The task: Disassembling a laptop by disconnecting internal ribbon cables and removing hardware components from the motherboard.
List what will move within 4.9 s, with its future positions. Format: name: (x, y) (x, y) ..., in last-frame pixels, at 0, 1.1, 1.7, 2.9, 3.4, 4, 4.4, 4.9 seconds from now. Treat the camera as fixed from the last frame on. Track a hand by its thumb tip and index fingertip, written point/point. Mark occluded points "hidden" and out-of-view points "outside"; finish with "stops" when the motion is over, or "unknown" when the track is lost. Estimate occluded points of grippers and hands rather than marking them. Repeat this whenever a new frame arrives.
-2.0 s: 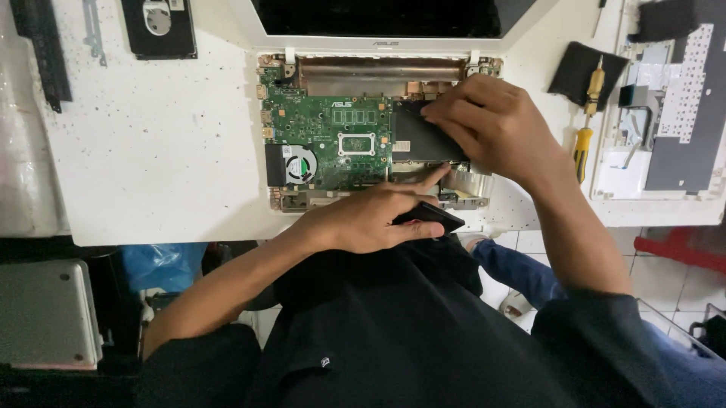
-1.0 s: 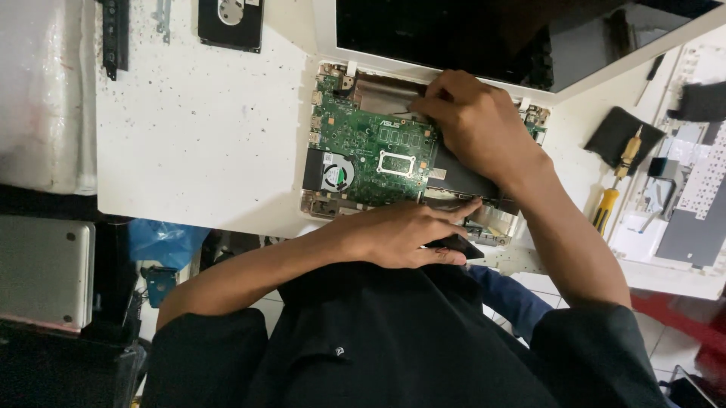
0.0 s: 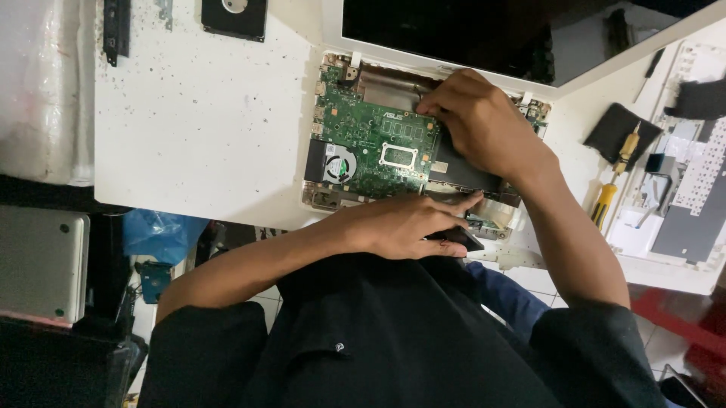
left hand: (462, 258)/(466, 240) (462, 254)/(464, 235) (463, 252)/(485, 203) (461, 250)/(438, 236) (459, 249)/(468, 220) (461, 249)/(459, 224) (463, 252)/(474, 216) (469, 255)/(474, 230)
right hand: (438, 107)/(420, 108) (440, 112)/(420, 111) (441, 115)/(421, 114) (431, 118)/(418, 114) (430, 116)/(419, 116) (435, 117)/(423, 119) (520, 116)/(495, 104) (521, 175)/(508, 154)

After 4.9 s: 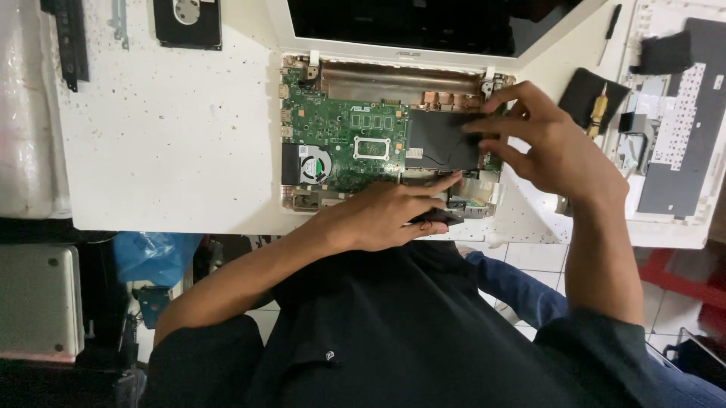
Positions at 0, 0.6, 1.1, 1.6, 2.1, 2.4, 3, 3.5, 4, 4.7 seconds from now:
black speaker module with red wires: (440, 216) (435, 214) (381, 150) (356, 98) (345, 106) (357, 114) (362, 112) (361, 113) (362, 110) (368, 111)
left hand: (443, 234)/(448, 210) (441, 230)/(438, 214) (390, 162)/(374, 160) (373, 105)/(366, 100) (346, 128)/(374, 102) (355, 135)/(387, 95) (353, 139)/(392, 89) (345, 136)/(389, 81) (348, 134)/(387, 83) (359, 136)/(394, 70)
right hand: (483, 148)/(467, 129) (463, 112)/(458, 101) (432, 79)/(430, 69) (421, 87)/(412, 94) (421, 82)/(414, 89) (420, 84)/(414, 95) (406, 93)/(403, 86) (404, 97)/(407, 99) (412, 102)/(402, 100) (402, 95)/(403, 94)

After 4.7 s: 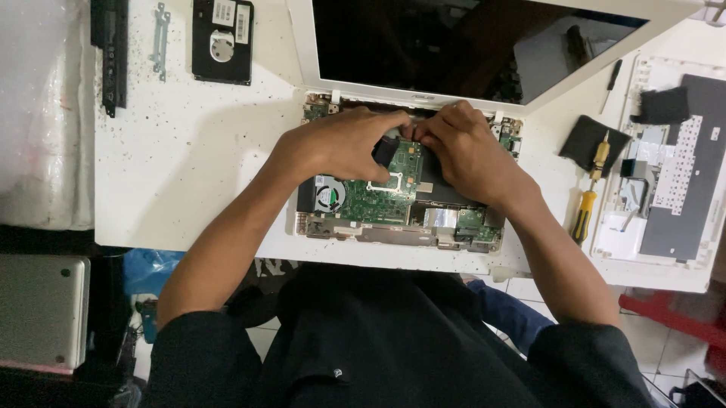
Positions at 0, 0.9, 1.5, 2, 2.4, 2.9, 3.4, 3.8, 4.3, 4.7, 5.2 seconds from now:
black speaker module with red wires: (386, 151) (389, 150) (389, 151) (387, 153) (381, 158) (366, 161) (374, 181) (450, 208) (484, 195) (494, 187) (500, 194)
small black brush: hidden hidden hidden hidden hidden hidden hidden (463, 250) (431, 236) (418, 253) (408, 255)
left hand: (377, 174)/(411, 115) (375, 178)/(409, 120) (375, 185)/(407, 126) (364, 183)/(407, 122) (376, 184)/(402, 129) (370, 174)/(385, 155) (379, 193)/(397, 174) (451, 217)/(468, 195) (481, 204)/(495, 164) (490, 198)/(502, 149) (498, 208)/(506, 164)
right hand: (418, 138)/(419, 136) (417, 145)/(422, 139) (418, 145)/(419, 139) (418, 148)/(417, 128) (420, 168)/(396, 161) (467, 213)/(452, 211) (470, 227)/(460, 216) (468, 257)/(475, 244) (432, 249)/(431, 249) (437, 265)/(423, 256) (426, 276)/(415, 267)

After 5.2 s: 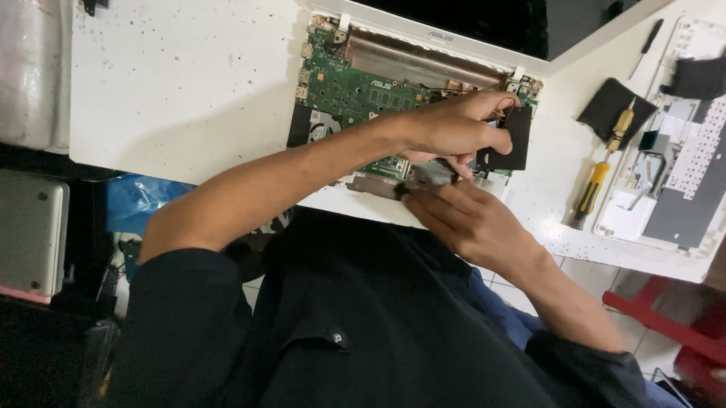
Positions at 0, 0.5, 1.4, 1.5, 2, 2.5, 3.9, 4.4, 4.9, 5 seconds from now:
black speaker module with red wires: (512, 137) (514, 140) (529, 127) (530, 128) (532, 127) (536, 128) (496, 117) (456, 89) (426, 61) (417, 58)
small black brush: (403, 190) (395, 195) (430, 206) (440, 171) (445, 174) (459, 188) (381, 213) (358, 216) (318, 206) (320, 163)
left hand: (507, 148)/(522, 107) (509, 152)/(520, 113) (528, 137)/(532, 108) (527, 136)/(528, 107) (525, 133)/(535, 120) (531, 135)/(540, 110) (491, 124)/(504, 89) (457, 100)/(470, 83) (426, 70)/(448, 42) (410, 72)/(435, 12)
right hand: (420, 214)/(409, 205) (415, 214)/(396, 201) (439, 208)/(427, 200) (462, 186)/(447, 181) (485, 187)/(455, 183) (493, 199)/(456, 190) (396, 218)/(379, 218) (375, 218)/(357, 215) (329, 213)/(315, 202) (342, 174)/(320, 162)

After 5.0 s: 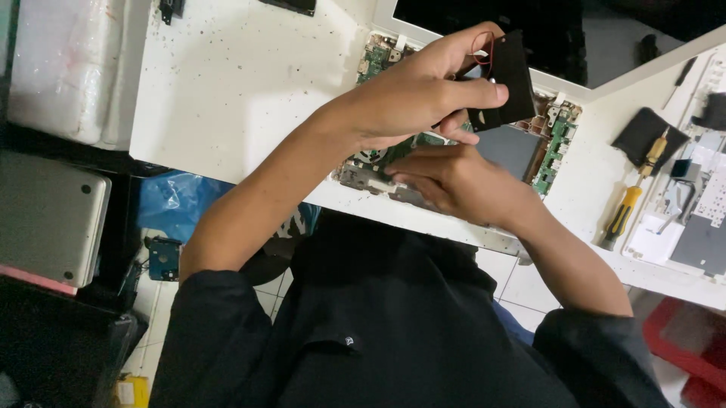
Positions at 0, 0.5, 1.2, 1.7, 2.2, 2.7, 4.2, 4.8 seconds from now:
black speaker module with red wires: (507, 82) (480, 53) (439, 42) (291, 42) (299, 40) (382, 9) (299, 102) (316, 109)
small black brush: (388, 171) (343, 165) (327, 177) (326, 165) (323, 171) (379, 184) (334, 172) (344, 171)
left hand: (505, 94)/(523, 42) (474, 68)/outside (435, 53)/outside (293, 52)/outside (304, 44)/(302, 21) (385, 14)/outside (303, 103)/(297, 95) (320, 112)/(312, 102)
right hand: (409, 182)/(387, 170) (357, 177)/(344, 171) (333, 184)/(324, 178) (329, 170)/(323, 161) (329, 180)/(318, 165) (380, 202)/(373, 188) (343, 182)/(334, 175) (344, 182)/(340, 174)

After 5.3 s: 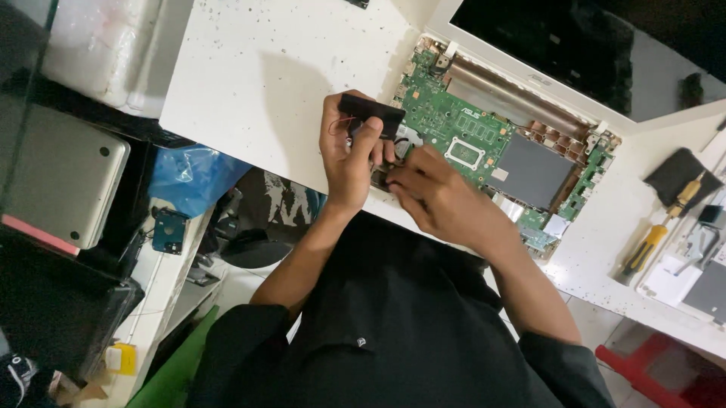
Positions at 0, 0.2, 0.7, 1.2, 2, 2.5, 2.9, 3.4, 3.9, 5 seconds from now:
black speaker module with red wires: (372, 117) (357, 118) (344, 121) (346, 122) (374, 135) (393, 140) (411, 156) (433, 166) (448, 172) (492, 186)
small black brush: (389, 180) (375, 179) (402, 186) (389, 179) (424, 181) (428, 201) (438, 204) (444, 217) (475, 198) (524, 214)
left hand: (376, 117)/(371, 105) (362, 121)/(352, 111) (351, 124)/(339, 113) (354, 126)/(341, 117) (380, 137)/(362, 129) (403, 145)/(385, 137) (419, 161)/(403, 151) (442, 170)/(425, 159) (457, 175)/(441, 162) (503, 194)/(488, 179)
right hand: (390, 188)/(386, 181) (378, 182)/(376, 178) (389, 185)/(393, 183) (385, 184)/(389, 182) (422, 184)/(420, 178) (427, 207)/(427, 206) (435, 211)/(442, 210) (446, 223)/(446, 224) (472, 202)/(480, 209) (520, 216)/(519, 208)

